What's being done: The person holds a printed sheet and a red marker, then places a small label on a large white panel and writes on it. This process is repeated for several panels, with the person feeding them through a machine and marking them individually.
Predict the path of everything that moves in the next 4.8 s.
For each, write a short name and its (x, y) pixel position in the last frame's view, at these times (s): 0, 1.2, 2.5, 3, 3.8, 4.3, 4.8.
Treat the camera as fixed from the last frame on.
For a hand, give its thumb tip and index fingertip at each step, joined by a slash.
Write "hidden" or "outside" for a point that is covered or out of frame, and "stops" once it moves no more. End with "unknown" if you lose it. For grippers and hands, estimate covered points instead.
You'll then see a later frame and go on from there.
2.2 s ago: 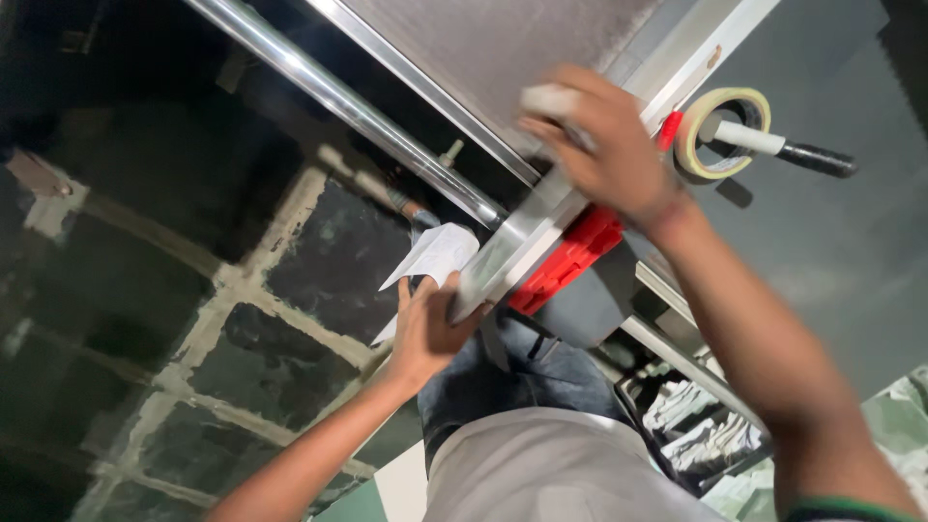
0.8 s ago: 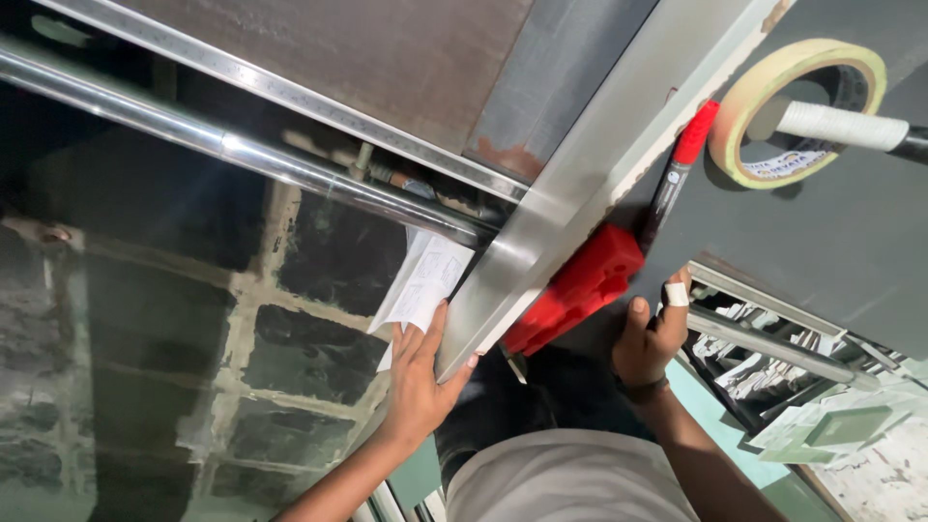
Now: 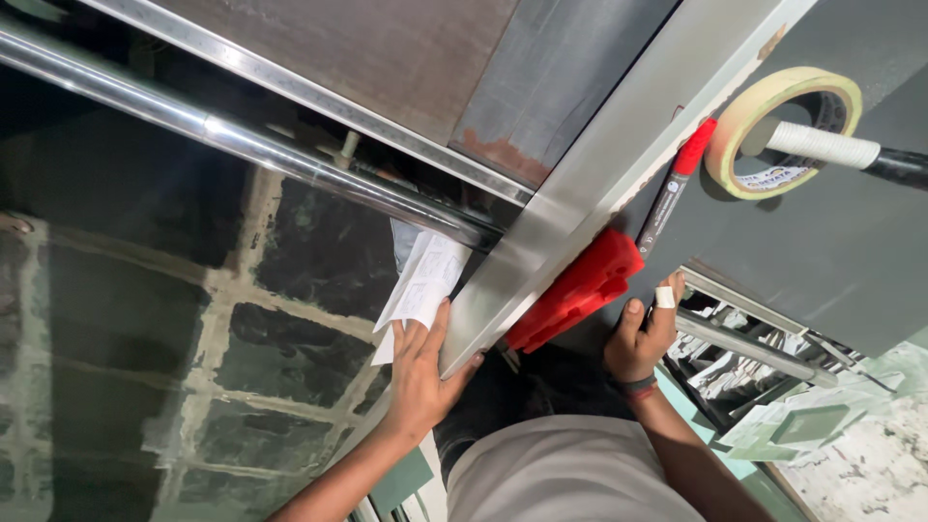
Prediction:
printed label sheet: (422, 283) (421, 291) (407, 270) (423, 305) (494, 339) (277, 435) outside
aluminium saw fence with grey carriage: (558, 232) (557, 235) (547, 247) stops
left hand: (479, 357)/(441, 300) (483, 365)/(440, 311) (410, 298)/(414, 279) (437, 337)/(453, 309) (444, 354)/(452, 358) (256, 423)/(265, 406) outside
right hand: (636, 299)/(659, 268) (632, 298)/(652, 263) (575, 329)/(568, 322) (544, 254)/(543, 248) (555, 233)/(556, 228) (553, 230)/(556, 228) (559, 341)/(553, 332)

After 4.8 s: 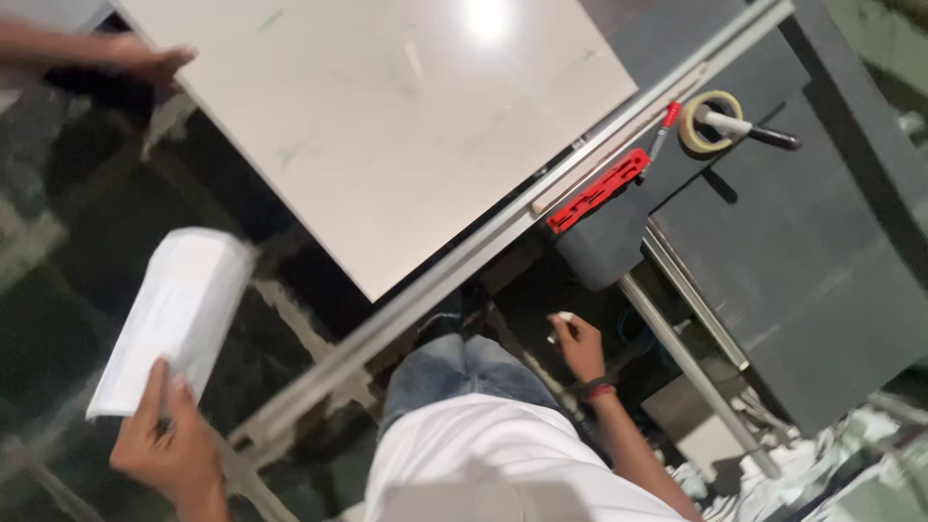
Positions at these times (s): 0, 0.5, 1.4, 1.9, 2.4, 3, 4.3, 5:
printed label sheet: (174, 322) (361, 394) (86, 347) (103, 231) (194, 170) (343, 113) outside outside
large white panel: (392, 116) (392, 116) (330, 109) (311, 105) (303, 56) outside outside outside
left hand: (181, 387)/(164, 363) (296, 416)/(287, 397) (80, 362)/(84, 345) (21, 248)/(29, 224) (142, 149)/(168, 143) (296, 106)/(318, 69) outside outside
right hand: (550, 310)/(544, 310) (425, 336)/(404, 313) (262, 164)/(323, 121) (259, 155)/(323, 115) (263, 158)/(320, 112) (325, 133)/(368, 111) outside outside

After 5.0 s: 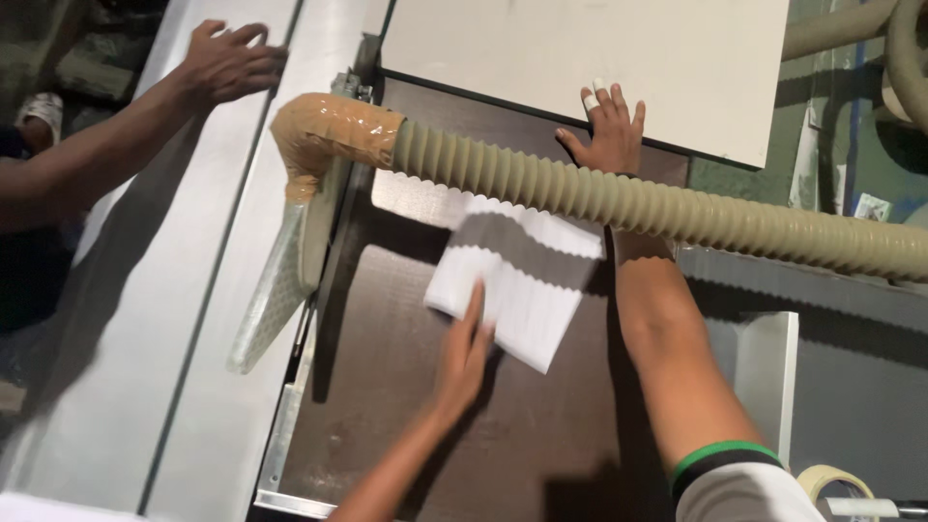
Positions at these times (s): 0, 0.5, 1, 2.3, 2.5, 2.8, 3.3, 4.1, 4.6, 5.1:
printed label sheet: (515, 283) (456, 495) outside outside outside outside outside outside outside outside
large white panel: (587, 61) outside stops
left hand: (492, 321)/(476, 279) (407, 501)/(412, 472) outside outside outside outside outside outside outside outside
right hand: (548, 131)/(581, 81) (553, 277)/(570, 252) outside outside outside outside outside outside outside outside

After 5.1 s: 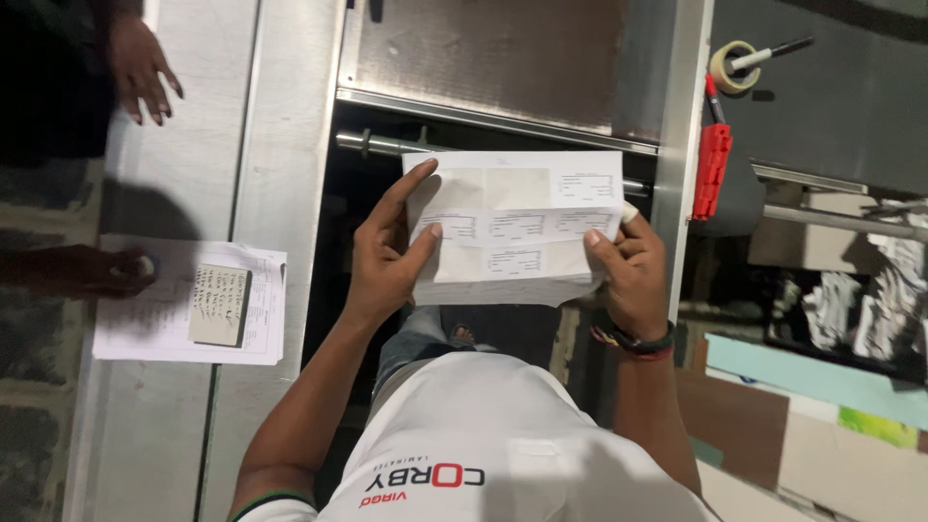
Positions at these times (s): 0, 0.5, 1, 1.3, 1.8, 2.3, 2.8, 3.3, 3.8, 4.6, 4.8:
printed label sheet: (512, 226) (561, 353) (530, 490) outside outside (610, 432) (627, 365) (586, 343) (584, 294) (571, 300) (566, 302)
aluminium saw fence with grey carriage: (676, 160) (676, 160) (676, 160) (676, 160) (676, 160) (676, 160) (676, 160) (614, 155) (615, 176) (633, 189) (636, 191)
left hand: (437, 234)/(429, 167) (501, 393)/(479, 325) outside/(476, 481) outside outside (580, 477)/(611, 464) (665, 344)/(610, 328) (634, 339)/(573, 332) (623, 294)/(575, 297) (637, 326)/(590, 310) (630, 330)/(585, 312)
right hand: (590, 234)/(592, 202) (637, 347)/(636, 311) (615, 429)/(664, 415) (607, 485)/(659, 472) outside outside/(735, 507) (769, 378)/(739, 363) (756, 199)/(710, 196) (715, 219)/(703, 221) (727, 196)/(719, 169) (720, 202)/(717, 176)

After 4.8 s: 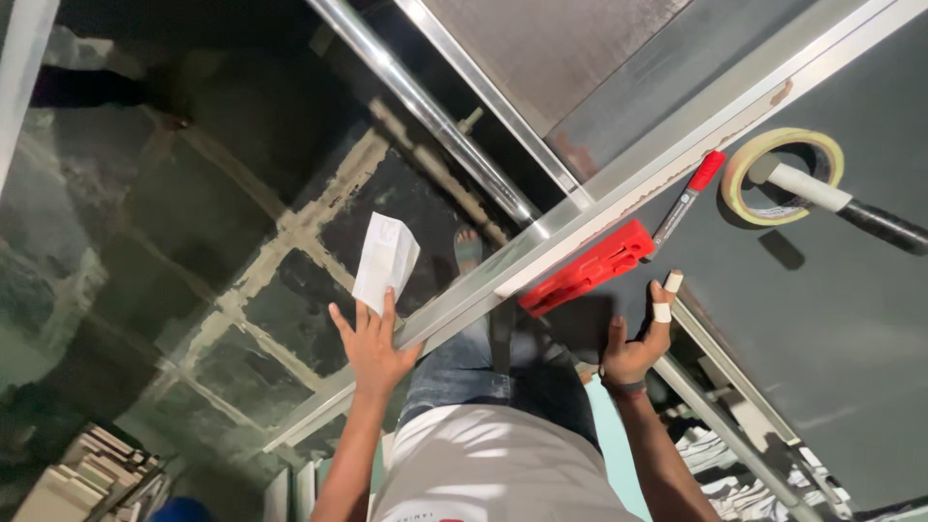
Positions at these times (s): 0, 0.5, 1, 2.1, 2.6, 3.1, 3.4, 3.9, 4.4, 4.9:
printed label sheet: (386, 261) (351, 241) (295, 205) (241, 133) (270, 135) (287, 136) (271, 126) (267, 137) (257, 140) (255, 142)
aluminium saw fence with grey carriage: (587, 218) (559, 199) (514, 142) (445, 67) (448, 76) (462, 74) (452, 50) (450, 67) stops
left hand: (422, 335)/(387, 287) (380, 328)/(349, 267) (331, 297)/(292, 230) (283, 224)/(234, 159) (305, 228)/(258, 165) (321, 235)/(276, 164) (311, 216)/(263, 151) (296, 219)/(255, 157) (284, 230)/(245, 163) (281, 230)/(243, 163)
right hand: (620, 312)/(655, 284) (591, 295)/(631, 272) (555, 250)/(595, 227) (504, 175)/(542, 142) outside outside outside (486, 173)/(550, 135) (487, 162)/(540, 129) (491, 165)/(533, 128)

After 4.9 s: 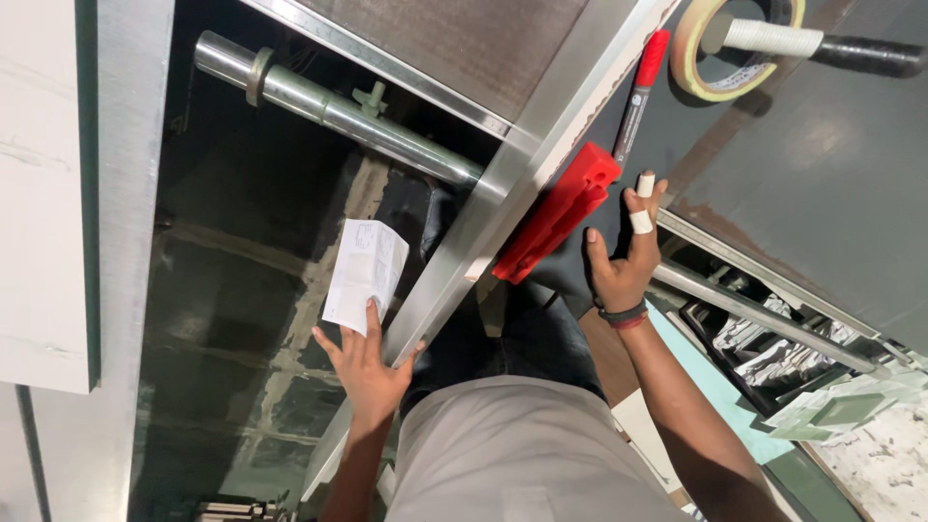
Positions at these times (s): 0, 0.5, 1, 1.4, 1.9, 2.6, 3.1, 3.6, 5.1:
printed label sheet: (365, 276) (368, 274) (374, 272) (379, 241) (380, 202) (368, 193) (393, 205) (406, 232) (335, 273)
left hand: (423, 340)/(367, 300) (423, 341)/(368, 300) (425, 344)/(375, 297) (355, 259)/(357, 244) (373, 228)/(376, 209) (353, 216)/(357, 195) (379, 226)/(385, 205) (432, 264)/(444, 242) (328, 326)/(315, 301)
right hand: (594, 228)/(629, 192) (593, 225)/(627, 190) (593, 220)/(627, 186) (611, 246)/(640, 214) (639, 289)/(633, 274) (643, 279)/(632, 265) (673, 274)/(659, 247) (572, 213)/(542, 204) (555, 259)/(560, 254)

